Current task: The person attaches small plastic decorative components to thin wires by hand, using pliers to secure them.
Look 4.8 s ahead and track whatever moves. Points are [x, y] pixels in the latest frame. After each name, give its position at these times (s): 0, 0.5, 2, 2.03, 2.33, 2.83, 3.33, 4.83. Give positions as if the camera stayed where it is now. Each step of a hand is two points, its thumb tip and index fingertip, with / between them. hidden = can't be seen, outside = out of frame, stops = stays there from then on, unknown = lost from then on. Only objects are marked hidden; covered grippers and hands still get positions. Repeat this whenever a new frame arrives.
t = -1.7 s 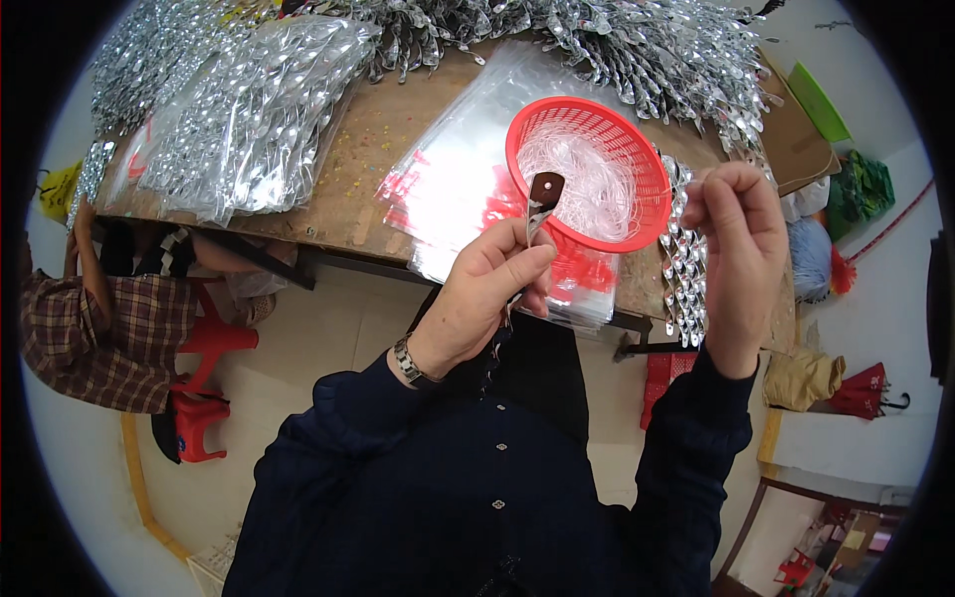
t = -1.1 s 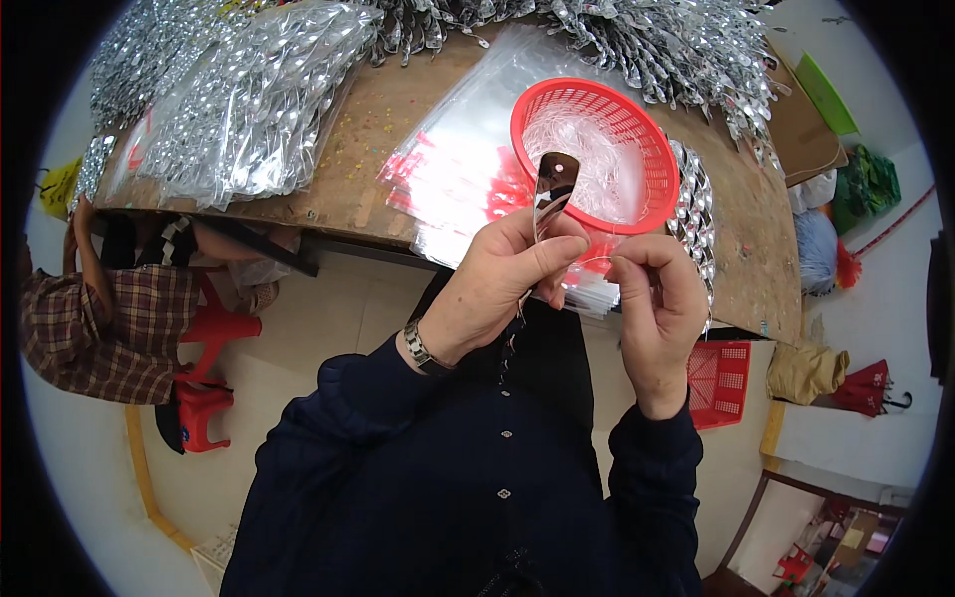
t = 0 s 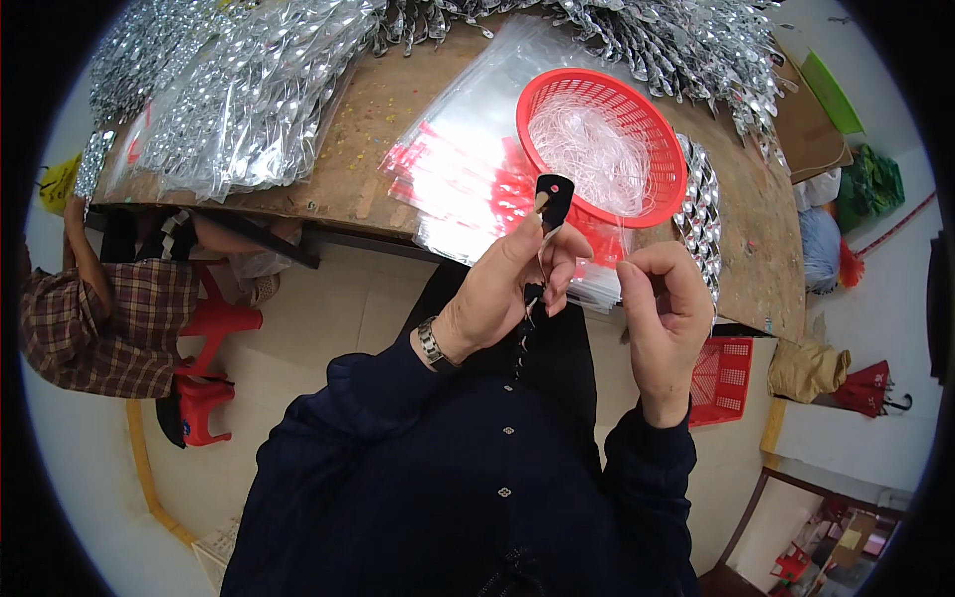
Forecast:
twisted silver strip: [531, 298] [576, 238] [594, 282] [594, 283] [580, 297] [556, 321] [527, 298] [548, 326]
thin white string: [622, 246] [603, 247] [613, 266] [613, 267] [596, 284] [578, 311] [584, 289] [567, 313]
left hand: [527, 209]/[585, 244] [564, 248]/[592, 264] [586, 302]/[600, 293] [585, 298]/[601, 284] [572, 287]/[587, 277] [560, 298]/[563, 307] [509, 231]/[520, 241] [570, 250]/[583, 231]
right hand: [624, 272]/[629, 275] [616, 276]/[619, 282] [617, 278]/[618, 270] [618, 278]/[619, 273] [605, 291]/[608, 288] [586, 319]/[593, 311] [651, 320]/[656, 310] [613, 294]/[614, 284]

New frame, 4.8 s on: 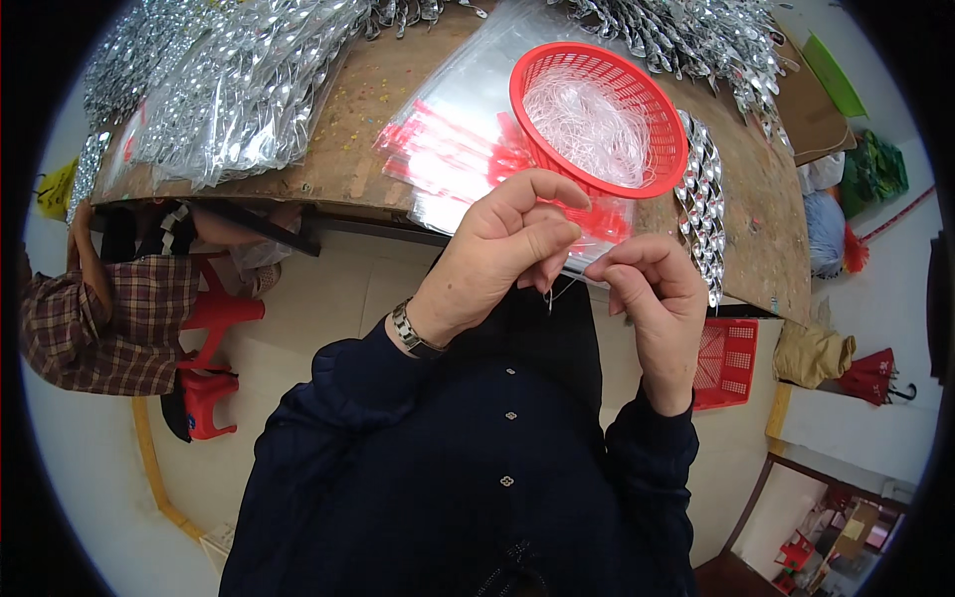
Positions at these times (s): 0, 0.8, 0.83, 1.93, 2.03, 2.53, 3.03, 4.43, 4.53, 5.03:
twisted silver strip: [548, 300] [535, 317] [536, 316] hidden hidden [539, 321] [539, 339] [534, 346] stops
thin white string: [567, 287] [561, 302] [561, 301] [591, 252] [608, 274] [575, 281] [563, 311] [549, 329] [549, 330] [540, 329]
left hand: [569, 220]/[582, 202] [567, 265]/[576, 266] [564, 260]/[573, 261] [566, 250]/[577, 257] [568, 251]/[579, 260] [560, 253]/[568, 257] [574, 257]/[584, 259] [578, 262]/[585, 271] [578, 260]/[585, 270] [580, 267]/[579, 276]
right hand: [615, 266]/[615, 256] [616, 268]/[607, 262] [616, 269]/[606, 261] [614, 272]/[610, 245] [613, 275]/[609, 251] [615, 270]/[606, 268] [598, 270]/[598, 267] [606, 266]/[602, 265] [605, 264]/[600, 265] [599, 268]/[594, 264]

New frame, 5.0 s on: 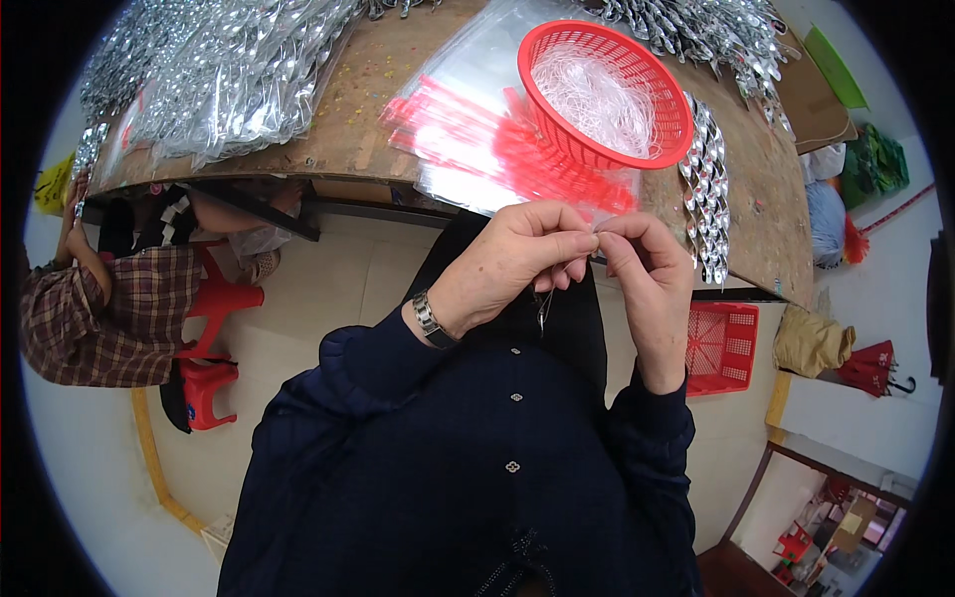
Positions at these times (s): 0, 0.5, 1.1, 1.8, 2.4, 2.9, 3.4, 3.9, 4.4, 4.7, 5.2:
twisted silver strip: [540, 318] [538, 321] [534, 323] [535, 314] [532, 313] [543, 289] hidden hidden hidden hidden hidden
thin white string: [549, 300] [546, 301] [549, 303] [593, 232] [598, 244] [613, 240] [598, 243] [588, 234] [586, 240] [581, 263] [594, 257]
right hand: [607, 238]/[602, 234] [604, 238]/[596, 234] [607, 236]/[602, 236] [628, 230]/[620, 218] [616, 252]/[618, 236] [638, 245]/[631, 246] [608, 263]/[609, 263] [598, 280]/[599, 271] [593, 282]/[593, 274] [593, 271]/[598, 267] [607, 261]/[606, 261]

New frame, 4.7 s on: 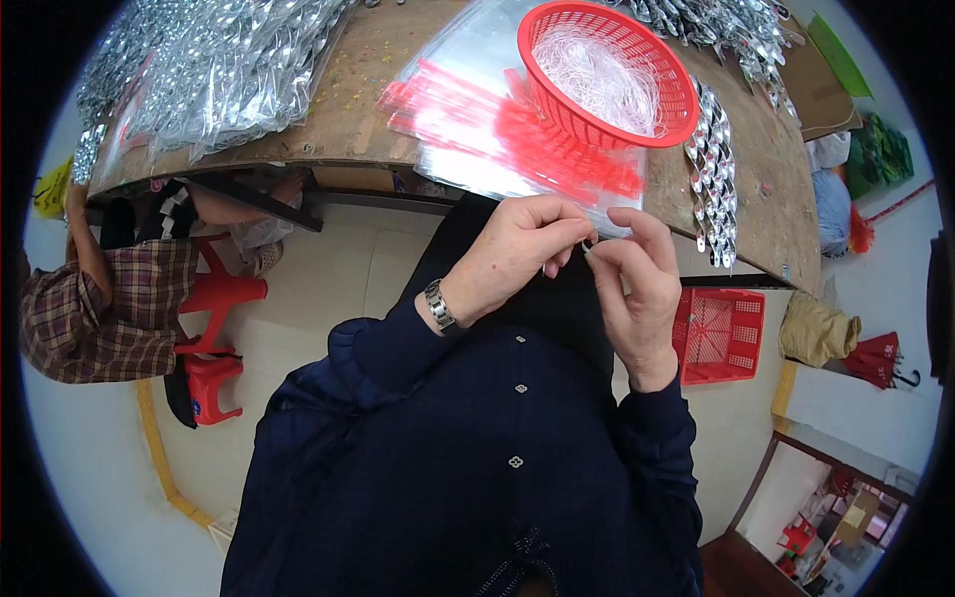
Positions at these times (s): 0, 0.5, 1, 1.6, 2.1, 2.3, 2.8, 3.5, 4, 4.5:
left hand: [585, 225]/[593, 239] [589, 232]/[594, 246] [595, 244]/[596, 260] [590, 239]/[595, 251] [587, 233]/[594, 242] [590, 237]/[596, 246] [586, 238]/[595, 244] [584, 240]/[590, 237] [587, 240]/[592, 247] [586, 237]/[596, 245]
right hand: [600, 253]/[606, 249] [614, 243]/[613, 244] [615, 243]/[614, 241] [622, 240]/[621, 231] [610, 247]/[610, 239] [610, 247]/[610, 238] [607, 244]/[609, 239] [607, 242]/[610, 238] [607, 241]/[611, 239] [609, 236]/[602, 232]

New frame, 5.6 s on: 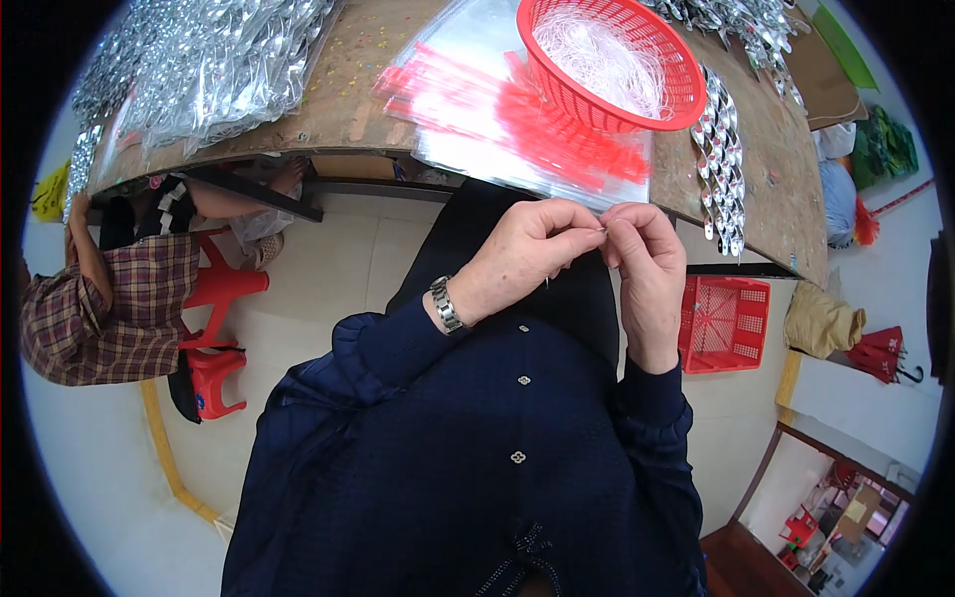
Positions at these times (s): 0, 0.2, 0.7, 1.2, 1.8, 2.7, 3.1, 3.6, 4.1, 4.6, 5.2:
twisted silver strip: hidden hidden hidden hidden hidden [575, 332] [649, 285] [755, 222] [733, 166] [742, 165] [753, 145]
thin white string: [604, 228] [623, 239] [661, 248] [636, 257] [652, 285] [632, 265] [738, 175] [772, 100] hidden hidden hidden
left hand: [598, 237]/[601, 246] [601, 257]/[600, 267] [595, 265]/[593, 275] [608, 274]/[607, 292] [593, 305]/[592, 321] [658, 218]/[667, 243] [662, 123]/[689, 115] [550, 211]/[572, 210] [541, 236]/[558, 235] [526, 229]/[545, 227] outside
right hand: [620, 219]/[611, 222] [658, 210]/[651, 216] [774, 215]/[764, 220] [700, 203]/[691, 218] [744, 252]/[736, 264] [575, 315]/[581, 280] [636, 293]/[631, 294] [761, 195]/[754, 208] [737, 138]/[739, 144] [734, 138]/[744, 145] [697, 229]/[698, 223]

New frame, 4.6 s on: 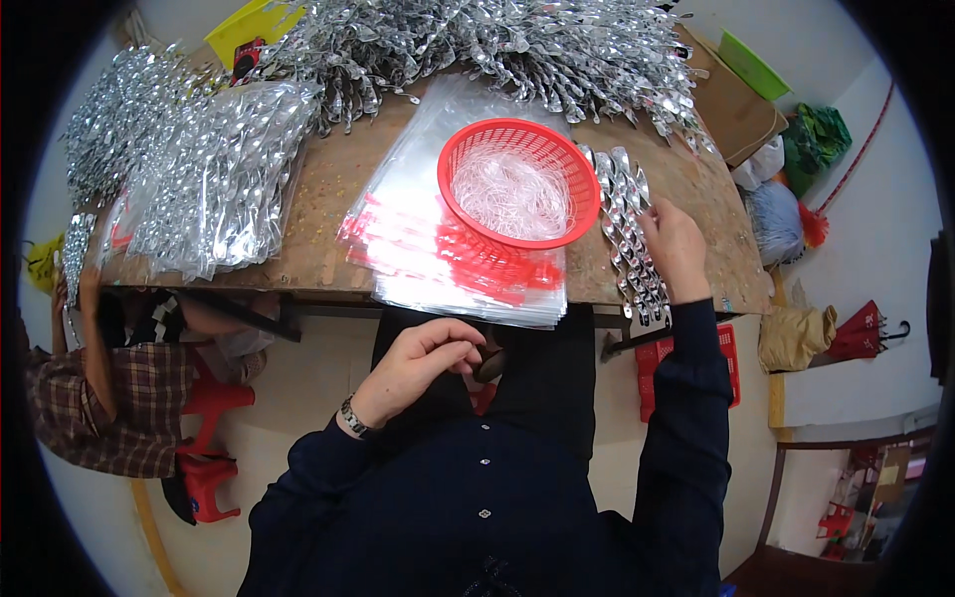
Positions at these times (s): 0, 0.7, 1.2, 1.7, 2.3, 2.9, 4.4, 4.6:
twisted silver strip: hidden hidden [426, 41] [451, 42] [614, 273] [467, 330] [455, 295] [457, 290]
thin white string: hidden hidden hidden hidden hidden hidden [548, 187] [542, 205]
left hand: [464, 346]/[481, 340] [390, 154]/[400, 150] [418, 53]/[423, 66] [435, 56]/[441, 64] [479, 346]/[488, 359] [472, 314]/[487, 284] [474, 275]/[488, 268] [482, 273]/[495, 263]
right hand: [642, 215]/[654, 218] [610, 312]/[611, 307] [574, 343]/[571, 336] [541, 373]/[539, 363] [595, 292]/[582, 250] [495, 370]/[495, 353] [560, 169]/[556, 175] [567, 183]/[562, 190]

